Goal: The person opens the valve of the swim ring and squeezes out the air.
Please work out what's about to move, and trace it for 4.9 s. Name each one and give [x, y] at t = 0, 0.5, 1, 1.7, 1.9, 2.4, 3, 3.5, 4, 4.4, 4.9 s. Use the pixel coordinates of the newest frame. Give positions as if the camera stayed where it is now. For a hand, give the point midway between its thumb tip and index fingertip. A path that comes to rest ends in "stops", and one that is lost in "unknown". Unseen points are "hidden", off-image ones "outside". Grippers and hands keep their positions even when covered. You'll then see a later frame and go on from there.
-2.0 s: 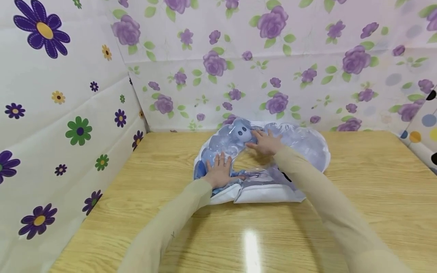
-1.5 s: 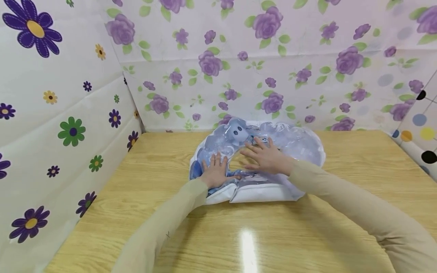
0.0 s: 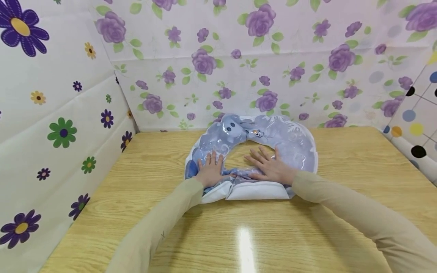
right hand: [245, 165] [250, 162] [257, 161] [256, 160] [256, 159] [242, 153] [227, 136] [225, 140] [227, 143] [242, 132] [250, 134]

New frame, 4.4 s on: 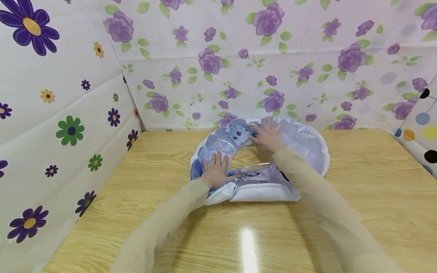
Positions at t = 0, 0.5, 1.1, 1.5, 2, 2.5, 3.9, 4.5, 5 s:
right hand: [248, 132] [256, 135] [257, 134] [257, 136] [257, 137] [255, 135] [269, 163] unknown

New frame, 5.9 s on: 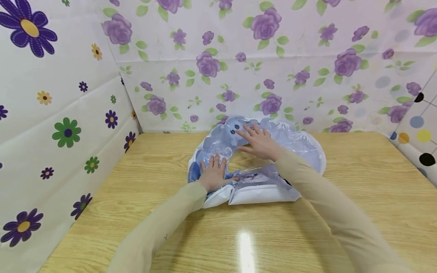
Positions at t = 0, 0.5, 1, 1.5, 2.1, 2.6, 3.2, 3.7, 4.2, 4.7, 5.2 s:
blue and lavender inflatable swim ring: [254, 161] [255, 161] [256, 162] [256, 162] [255, 163] [255, 163] [255, 163] [255, 163] [256, 164] [258, 168] [259, 170]
right hand: [235, 140] [229, 141] [229, 147] unknown

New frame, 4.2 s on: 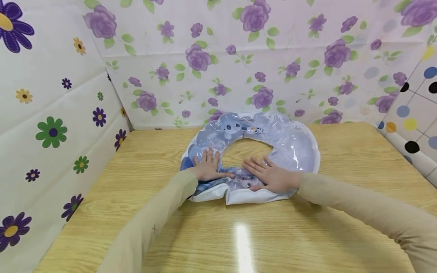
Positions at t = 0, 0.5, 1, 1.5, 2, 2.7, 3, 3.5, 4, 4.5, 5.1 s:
blue and lavender inflatable swim ring: [249, 159] [251, 163] [252, 164] [250, 167] [249, 168] [250, 170] [249, 170] [248, 170] [248, 170] stops
left hand: [223, 161] [219, 160] [217, 160] [215, 165] [213, 167] [213, 166] [216, 165] [251, 184] [253, 197] [220, 156] [218, 155]
right hand: [245, 175] [255, 184] [262, 187] [276, 157] [276, 163] [301, 189] [286, 172] [273, 165] [272, 164] [259, 185] [250, 204]

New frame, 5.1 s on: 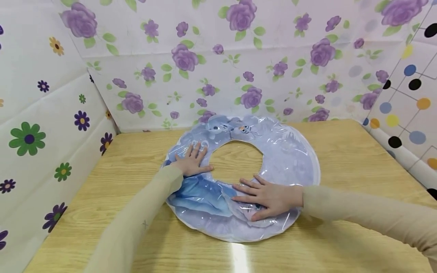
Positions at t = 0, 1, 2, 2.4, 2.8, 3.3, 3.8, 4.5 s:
right hand: [240, 205] [246, 145] [244, 127] [248, 129] [250, 127] [236, 133] [236, 132] [222, 180]

